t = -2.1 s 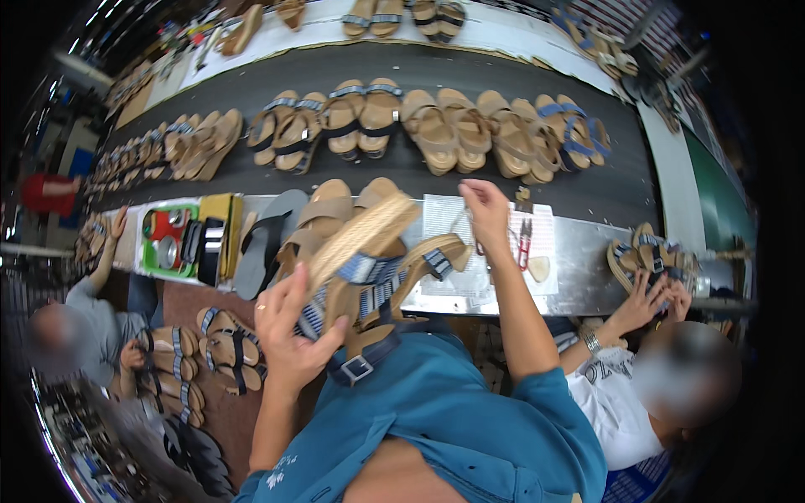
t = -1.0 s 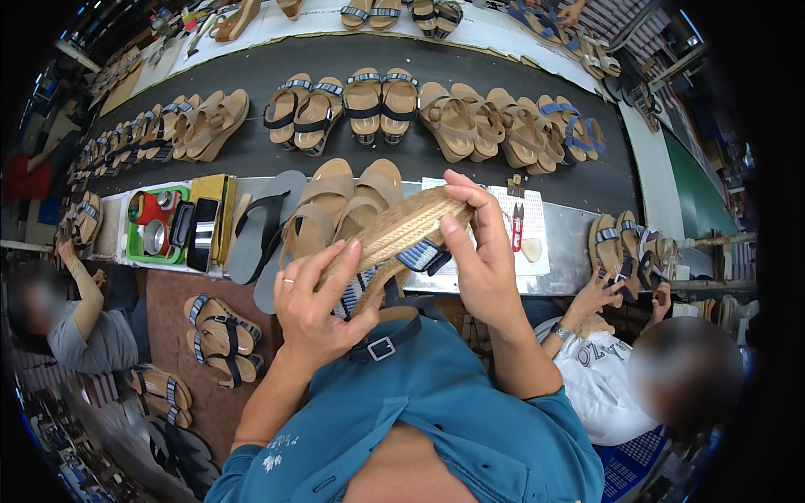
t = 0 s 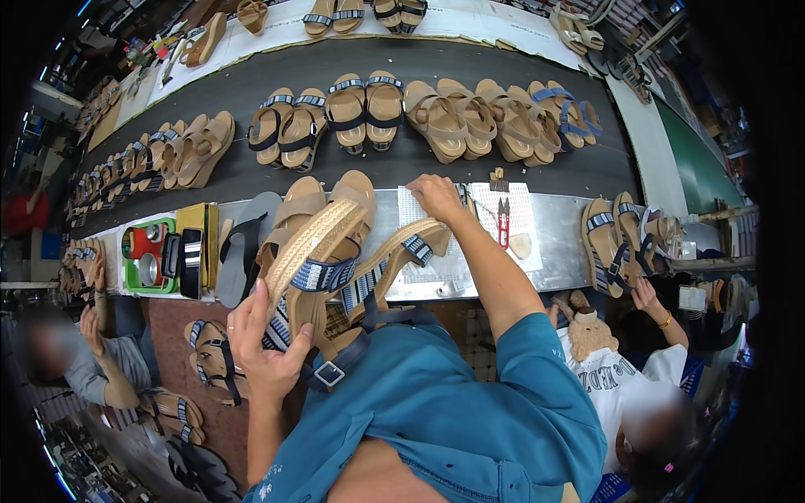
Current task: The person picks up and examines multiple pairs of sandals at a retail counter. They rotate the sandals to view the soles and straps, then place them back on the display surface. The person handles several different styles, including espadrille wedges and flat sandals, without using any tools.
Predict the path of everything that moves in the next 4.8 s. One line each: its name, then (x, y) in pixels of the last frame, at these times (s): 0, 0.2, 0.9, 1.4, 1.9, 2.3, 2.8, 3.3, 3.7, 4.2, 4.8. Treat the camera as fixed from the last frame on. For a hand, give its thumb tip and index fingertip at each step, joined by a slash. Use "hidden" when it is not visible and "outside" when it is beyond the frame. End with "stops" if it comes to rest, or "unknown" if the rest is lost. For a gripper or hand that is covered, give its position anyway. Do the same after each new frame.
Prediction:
navy striped wedge sandal: (312, 287) (309, 287) (295, 280) (294, 290) (292, 286) (261, 272) (281, 282) (250, 294) (251, 300) (262, 294) (259, 296)
left hand: (304, 332)/(260, 279) (301, 331)/(256, 280) (289, 317)/(252, 267) (290, 325)/(268, 265) (283, 325)/(253, 268) (227, 285)/(287, 264) (249, 294)/(312, 283) (241, 307)/(272, 290) (228, 318)/(273, 297) (237, 301)/(287, 281) (238, 295)/(282, 284)
right hand: (416, 192)/(411, 189) (413, 193)/(410, 191) (422, 188)/(423, 186) (329, 285)/(325, 274) (361, 235)/(367, 186) (366, 259)/(365, 231) (367, 251)/(369, 232) (414, 192)/(410, 182) (396, 193)/(392, 191) (337, 204)/(342, 195) (264, 266)/(280, 245)

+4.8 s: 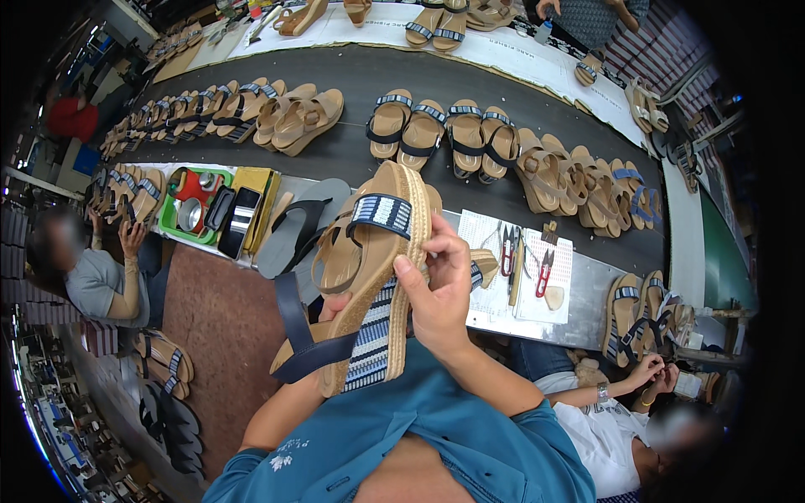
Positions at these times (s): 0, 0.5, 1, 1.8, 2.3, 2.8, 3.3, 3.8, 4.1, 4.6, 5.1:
navy striped wedge sandal: (372, 283) (252, 256) (356, 256) (373, 257) (354, 242) (340, 248) (338, 251) (319, 243) (325, 241) (396, 248) (427, 316)
left hand: (340, 275)/(385, 276) (267, 302)/(306, 251) (324, 291)/(323, 246) (363, 286)/(324, 243) (363, 285)/(306, 239) (370, 305)/(294, 251) (361, 307)/(299, 254) (344, 290)/(278, 241) (349, 291)/(280, 236) (360, 282)/(356, 228) (403, 314)/(400, 285)
right hand: (404, 258)/(422, 243) (515, 215)/(517, 206) (485, 222)/(480, 215) (486, 219)/(487, 213) (459, 264)/(477, 225) (437, 257)/(425, 221) (430, 264)/(420, 227) (440, 279)/(438, 265) (427, 279)/(417, 260) (423, 278)/(440, 245) (445, 261)/(438, 235)

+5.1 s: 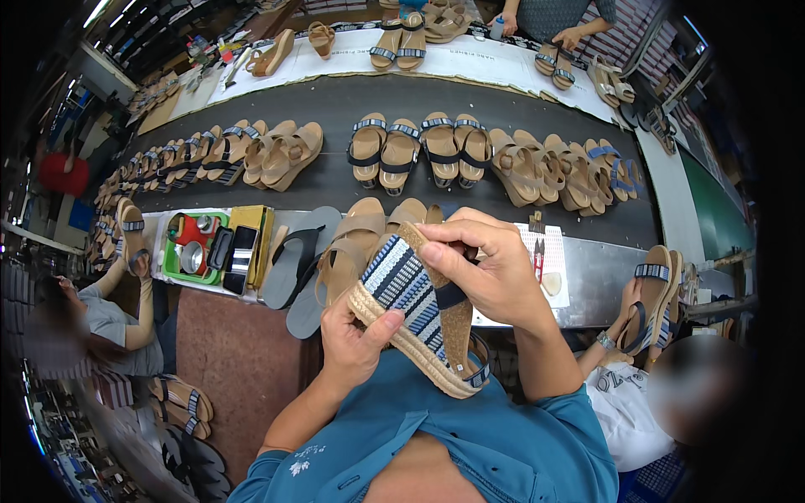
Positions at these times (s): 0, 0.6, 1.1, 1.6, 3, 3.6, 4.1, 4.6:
navy striped wedge sandal: (418, 306) (297, 272) (406, 229) (451, 262) (481, 235) stops
navy striped wedge sandal: (461, 262) (461, 262) (498, 303) (567, 300) (442, 305) (437, 299) (415, 288) (420, 283)
left hand: (398, 310)/(392, 286) (244, 298)/(230, 267) (396, 270)/(369, 242) (438, 306)/(424, 283) (435, 307)/(427, 248) (419, 295)/(422, 232) (399, 241)/(402, 202) (414, 239)/(411, 206)
right hand: (425, 253)/(416, 232) (454, 316)/(456, 309) (549, 295)/(548, 305) (631, 282)/(617, 300) (475, 270)/(460, 229) (466, 266)/(453, 221) (509, 280)/(513, 273) (463, 286)/(470, 280)

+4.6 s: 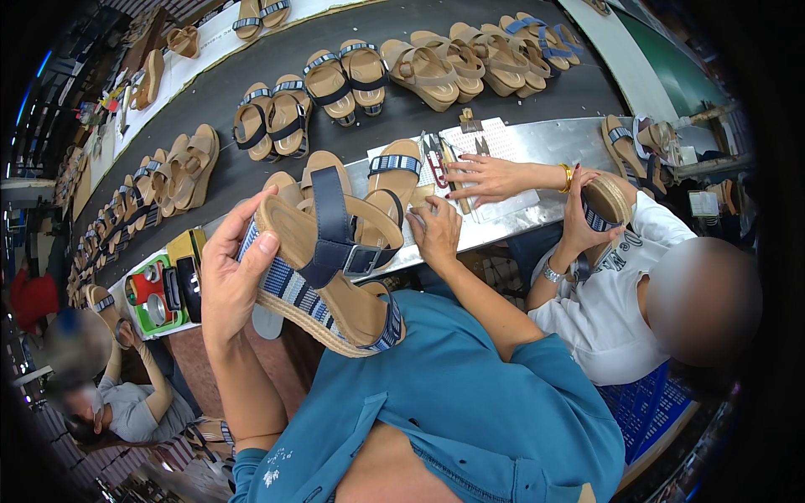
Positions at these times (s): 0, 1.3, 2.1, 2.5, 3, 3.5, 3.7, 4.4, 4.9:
navy striped wedge sandal: (321, 264) (329, 285) (330, 297) (267, 168) (279, 195) (297, 229) (300, 234) (312, 212) (287, 220)
left hand: (275, 234)/(272, 190) (351, 274)/(302, 211) (343, 292)/(302, 232) (338, 305)/(349, 324) (214, 216)/(213, 176) (254, 239)/(224, 192) (273, 249)/(239, 199) (251, 270)/(246, 206) (226, 255)/(188, 175)
right hand: (410, 220)/(415, 211) (355, 256)/(338, 250) (329, 245)/(298, 177) (386, 220)/(361, 126) (348, 272)/(333, 167) (342, 210)/(353, 171) (308, 247)/(304, 229) (379, 167)/(330, 164) (335, 287)/(333, 180)

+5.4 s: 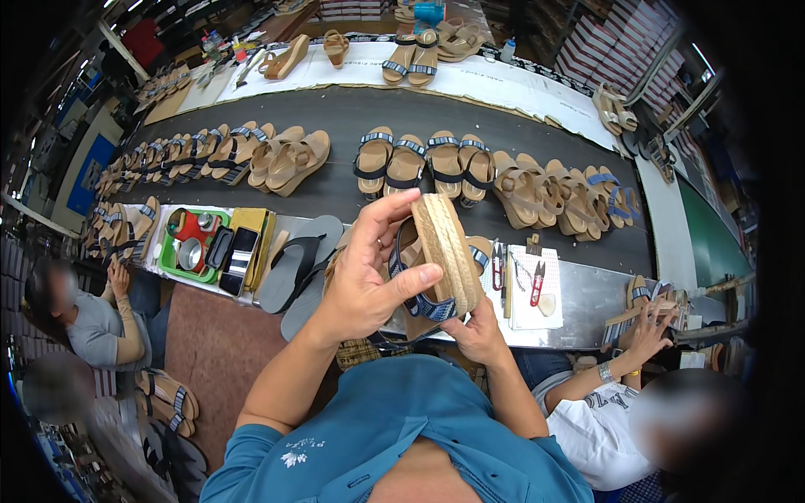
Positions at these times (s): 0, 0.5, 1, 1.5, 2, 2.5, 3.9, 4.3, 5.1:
navy striped wedge sandal: (478, 254) (478, 254) (478, 254) (463, 270) (429, 256) (316, 65) hidden hidden (347, 58)
navy striped wedge sandal: (438, 262) (468, 264) (513, 270) (534, 291) (492, 237) (393, 38) hidden hidden (377, 62)
beige espadrille wedge sandal: (414, 243) (414, 243) (414, 243) (414, 243) (414, 243) (414, 243) (403, 249) (427, 251) (381, 241)
left hand: (438, 274)/(415, 191) (439, 271)/(432, 206) (448, 291)/(441, 254) (442, 328)/(463, 297) (483, 230)/(472, 210) (349, 35)/(343, 26) (343, 293)/(342, 277) (403, 283)/(406, 264) (381, 292)/(380, 257)
right hand: (433, 324)/(457, 255) (474, 286)/(480, 254) (527, 281)/(541, 251) (559, 309)/(542, 291) (495, 268)/(464, 258) (482, 194)/(477, 188) (423, 290)/(430, 267) (463, 319)/(471, 275) (408, 351)/(442, 287)

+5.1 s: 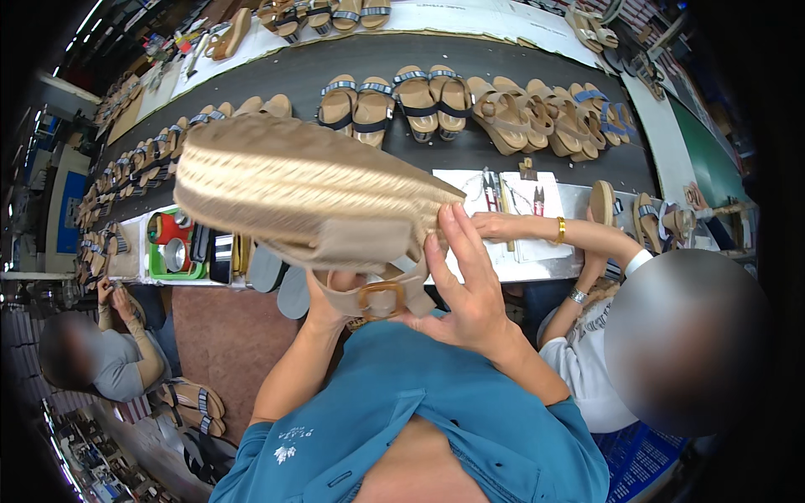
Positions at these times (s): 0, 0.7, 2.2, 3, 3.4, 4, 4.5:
beige espadrille wedge sandal: (327, 201) (482, 184) (381, 221) (499, 238) (481, 208) (452, 215) (436, 243)
beige espadrille wedge sandal: (336, 233) (336, 233) (336, 233) (336, 233) (337, 220) (372, 226) (353, 221)
left hand: (359, 252)/(353, 213) (421, 281)/(407, 249) (323, 241)/(386, 217) (314, 258)/(313, 247) (330, 259)/(312, 242) (371, 262)/(350, 226) (327, 240)/(373, 222)
right hand: (401, 312)/(420, 237) (436, 267)/(455, 219) (396, 303)/(420, 222) (505, 231)/(444, 233) (477, 241)/(512, 187) (473, 245)/(501, 194) (457, 233)/(461, 220)

